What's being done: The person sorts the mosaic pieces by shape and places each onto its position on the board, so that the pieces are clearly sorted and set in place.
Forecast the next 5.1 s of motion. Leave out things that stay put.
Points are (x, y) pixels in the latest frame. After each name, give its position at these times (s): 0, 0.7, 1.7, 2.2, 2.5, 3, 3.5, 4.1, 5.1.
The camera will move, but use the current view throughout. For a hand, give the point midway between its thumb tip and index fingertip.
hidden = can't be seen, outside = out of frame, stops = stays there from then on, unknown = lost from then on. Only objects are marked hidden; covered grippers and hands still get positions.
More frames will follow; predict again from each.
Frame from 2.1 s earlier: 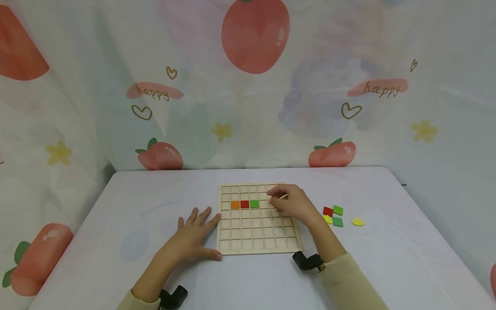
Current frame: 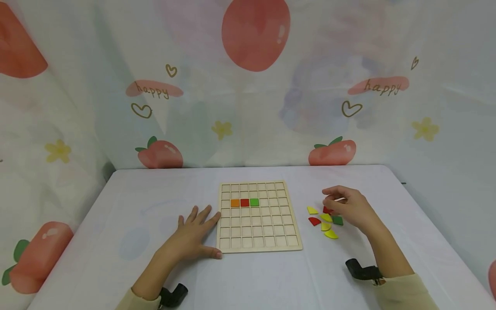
light green square tile: (337, 208) (337, 208) (337, 208) (337, 208) (337, 208) (336, 208) (337, 208) (337, 206) (326, 196)
right hand: (330, 196) (342, 198) (344, 203) (343, 205) (343, 205) (342, 207) (342, 208) (343, 203) (333, 191)

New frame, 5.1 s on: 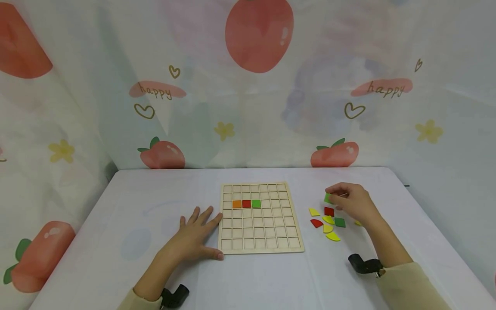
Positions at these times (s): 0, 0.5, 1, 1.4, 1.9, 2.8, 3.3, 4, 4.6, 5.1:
light green square tile: (329, 198) (320, 196) (307, 196) (297, 194) (289, 192) (275, 193) (269, 196) (266, 202) stops
right hand: (335, 193) (327, 191) (315, 190) (306, 188) (297, 187) (282, 189) (277, 192) (274, 196) stops

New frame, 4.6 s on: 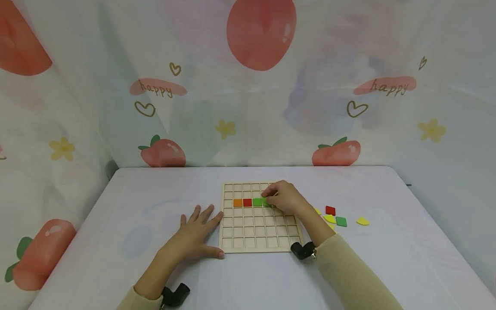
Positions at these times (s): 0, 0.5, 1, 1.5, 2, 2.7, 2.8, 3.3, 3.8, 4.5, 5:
right hand: (273, 197) (273, 198) (274, 197) (277, 196) (285, 196) (302, 197) (303, 197) (317, 200) (331, 200) (341, 205) (346, 211)

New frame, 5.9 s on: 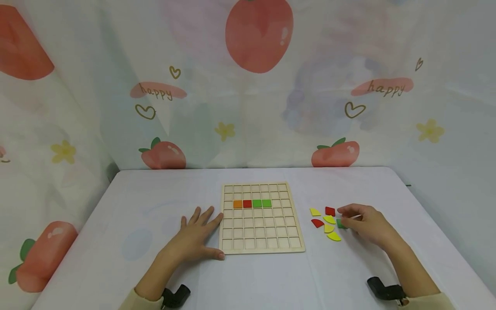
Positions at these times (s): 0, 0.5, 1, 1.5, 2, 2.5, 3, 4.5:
darker green square tile: (341, 223) (341, 224) (341, 225) (339, 221) (333, 218) (318, 208) (304, 201) (279, 198)
right hand: (345, 217) (346, 222) (345, 224) (345, 218) (337, 212) (324, 204) (311, 196) (287, 192)

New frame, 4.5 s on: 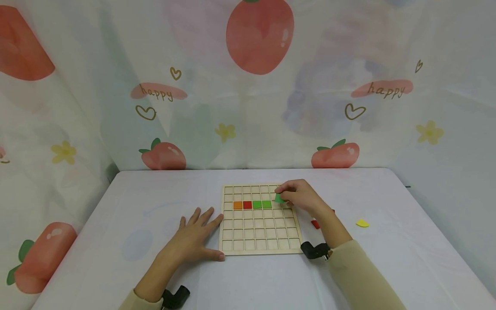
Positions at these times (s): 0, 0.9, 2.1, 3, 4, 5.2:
right hand: (287, 193) (283, 197) (282, 199) (293, 194) (318, 193) (339, 204)

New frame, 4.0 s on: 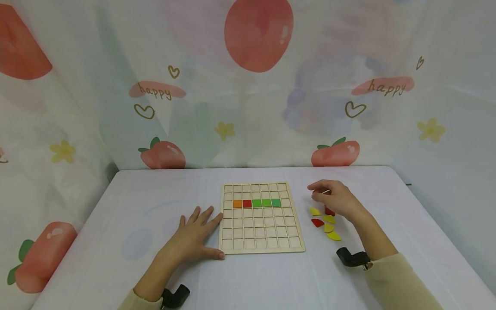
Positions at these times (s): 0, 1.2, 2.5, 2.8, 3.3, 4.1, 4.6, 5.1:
red square tile: (329, 211) (329, 211) (329, 211) (329, 210) (328, 209) (320, 203) (309, 200) (299, 200)
right hand: (318, 192) (339, 202) (338, 209) (339, 210) (338, 208) (328, 200) (317, 197) (308, 196)

